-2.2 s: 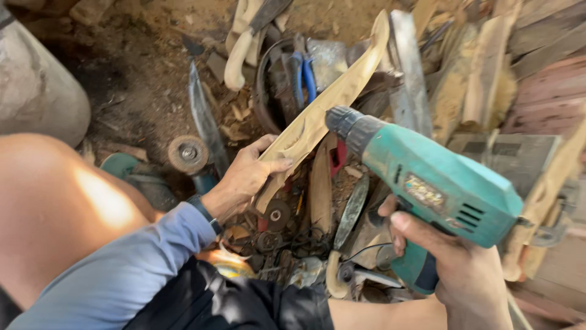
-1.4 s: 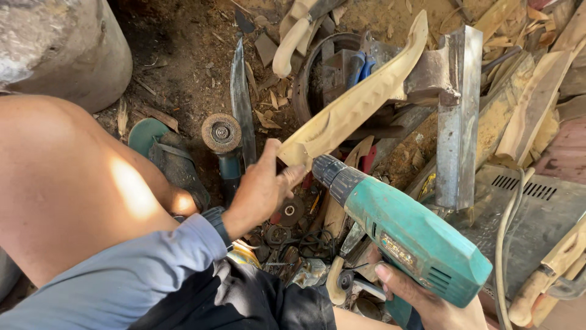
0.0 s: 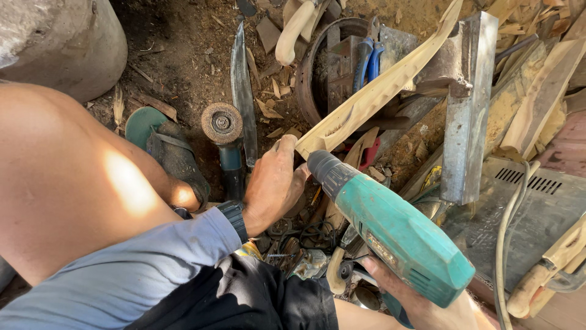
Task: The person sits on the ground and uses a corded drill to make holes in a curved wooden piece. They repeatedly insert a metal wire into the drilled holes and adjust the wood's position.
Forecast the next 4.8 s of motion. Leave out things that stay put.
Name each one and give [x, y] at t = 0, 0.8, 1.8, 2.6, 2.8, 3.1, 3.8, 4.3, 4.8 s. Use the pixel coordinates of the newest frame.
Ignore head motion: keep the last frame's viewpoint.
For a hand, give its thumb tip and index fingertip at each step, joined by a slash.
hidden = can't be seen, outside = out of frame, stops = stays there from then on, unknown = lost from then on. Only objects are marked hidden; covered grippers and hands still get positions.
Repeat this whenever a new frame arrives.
teal corded drill: [399, 233] [384, 222] [427, 214] [417, 211] [416, 210] [411, 206] [404, 205] [413, 209] [452, 209]
curved wooden sheath: [378, 91] [374, 92] [362, 109] [370, 114] [369, 114] [368, 111] [367, 114] [371, 112] [354, 131]
left hand: [306, 167]/[294, 146] [301, 169]/[292, 149] [325, 160]/[313, 151] [325, 163]/[318, 145] [325, 163]/[318, 144] [326, 164]/[318, 147] [331, 163]/[318, 147] [329, 164]/[318, 143] [327, 171]/[313, 132]
right hand: [364, 253]/[373, 232] [363, 256]/[375, 231] [397, 243]/[400, 213] [391, 240]/[390, 213] [389, 238]/[387, 215] [384, 232]/[384, 220] [378, 230]/[380, 219] [387, 238]/[390, 214] [420, 236]/[425, 203]

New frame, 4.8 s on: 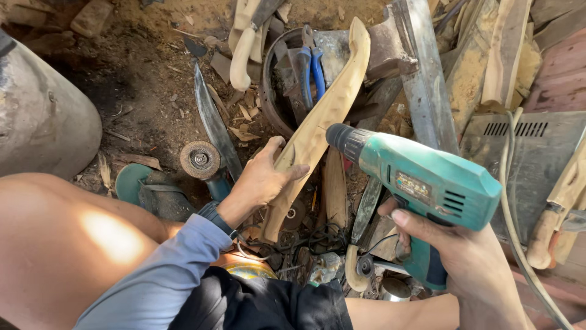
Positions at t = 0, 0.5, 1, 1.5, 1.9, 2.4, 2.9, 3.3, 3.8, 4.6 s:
teal corded drill: [425, 181] [407, 179] [407, 175] [407, 173] [407, 172] [408, 174] [407, 173] [402, 170] [400, 169] [458, 177]
curved wooden sheath: [320, 126] [323, 125] [324, 122] [325, 120] [326, 120] [327, 117] [328, 116] [327, 114] [328, 115] [322, 140]
left hand: [305, 172]/[284, 138] [299, 172]/[287, 147] [300, 173]/[287, 149] [300, 173]/[288, 149] [300, 173]/[288, 148] [298, 173]/[287, 148] [299, 173]/[287, 147] [299, 173]/[289, 146] [302, 173]/[290, 149] [301, 178]/[293, 158]
right hand: [400, 216]/[400, 180] [388, 208]/[388, 180] [388, 207]/[388, 180] [387, 205]/[385, 180] [386, 206]/[385, 182] [387, 207]/[387, 179] [384, 203]/[386, 188] [380, 201]/[383, 185] [377, 201]/[380, 191] [423, 211]/[417, 187]

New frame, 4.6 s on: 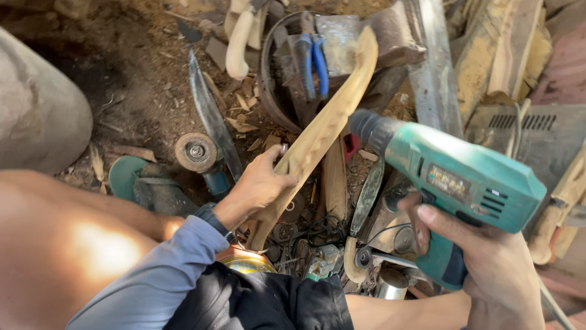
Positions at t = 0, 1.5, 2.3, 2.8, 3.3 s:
teal corded drill: [458, 176] [428, 154] [455, 159] [453, 155] [397, 153]
curved wooden sheath: [319, 138] [291, 170] [312, 95] [303, 121] [278, 176]
blue-handled pliers: [312, 55] [312, 55] [320, 22] [330, 36] [341, 51]
left hand: [297, 176]/[289, 156] [298, 162]/[290, 146] [324, 77]/[317, 61] [317, 95]/[302, 80] [290, 164]/[277, 153]
right hand: [422, 211]/[416, 186] [400, 187]/[406, 155] [422, 189]/[427, 159] [419, 187]/[426, 154] [375, 185]/[382, 155]

